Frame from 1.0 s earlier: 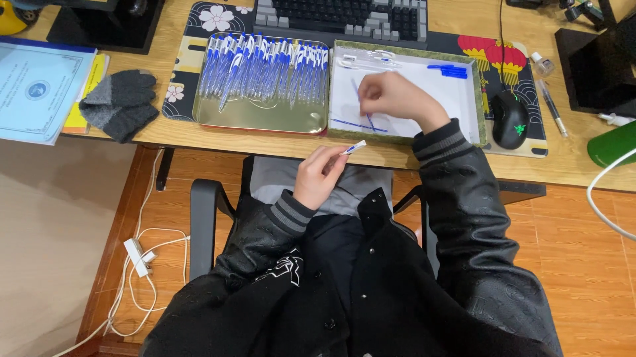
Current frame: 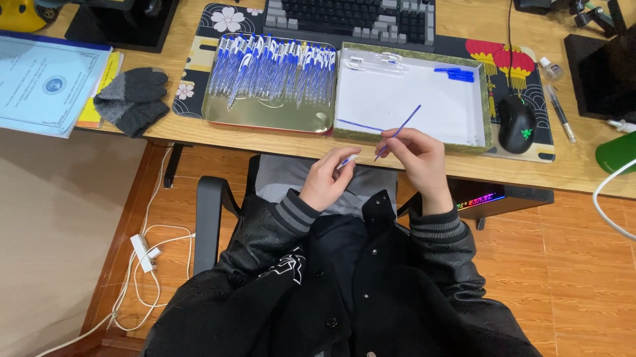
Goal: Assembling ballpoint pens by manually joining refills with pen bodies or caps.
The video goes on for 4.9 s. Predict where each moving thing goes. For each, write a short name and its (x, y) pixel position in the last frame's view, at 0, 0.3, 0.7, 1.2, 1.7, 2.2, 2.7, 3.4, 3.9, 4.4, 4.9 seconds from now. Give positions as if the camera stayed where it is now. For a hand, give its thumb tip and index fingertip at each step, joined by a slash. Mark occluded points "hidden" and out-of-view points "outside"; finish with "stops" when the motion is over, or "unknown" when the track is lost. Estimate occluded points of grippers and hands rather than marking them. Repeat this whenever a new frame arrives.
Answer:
thin blue ink refill: (399, 131) (385, 135) (383, 134) (389, 133) (374, 142) hidden hidden hidden hidden hidden hidden
blue pen end cap: hidden hidden hidden hidden hidden hidden hidden (446, 71) (378, 163) (372, 156) (367, 158)
right hand: (386, 139)/(381, 133) (374, 143)/(376, 130) (372, 141)/(377, 129) (377, 138)/(385, 125) (361, 149)/(365, 144) (417, 93)/(415, 89) (454, 83)/(453, 83) (453, 77)/(450, 70) (374, 167)/(365, 161) (370, 160)/(369, 150) (364, 163)/(366, 153)

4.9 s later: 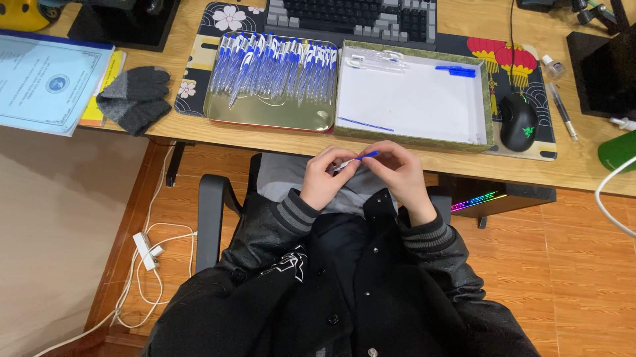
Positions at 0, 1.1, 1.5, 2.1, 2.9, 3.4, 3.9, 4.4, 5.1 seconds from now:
clear pen barrel with white clip: (342, 166) (343, 165) (350, 161) (328, 154) (332, 143) (344, 142) (336, 144) (338, 147) (305, 56)
left hand: (358, 161)/(358, 156) (359, 161)/(360, 153) (354, 156)/(360, 148) (323, 139)/(315, 114) (314, 137)/(301, 128) (329, 139)/(332, 128) (302, 137)/(339, 134) (300, 132)/(332, 133) (310, 69)/(304, 69)
right hand: (363, 160)/(365, 150) (362, 158)/(363, 155) (368, 153)/(362, 147) (337, 198)/(330, 189) (362, 162)/(354, 163) (383, 148)/(369, 151) (375, 151)/(362, 153) (370, 159)/(364, 159) (374, 157)/(362, 159)

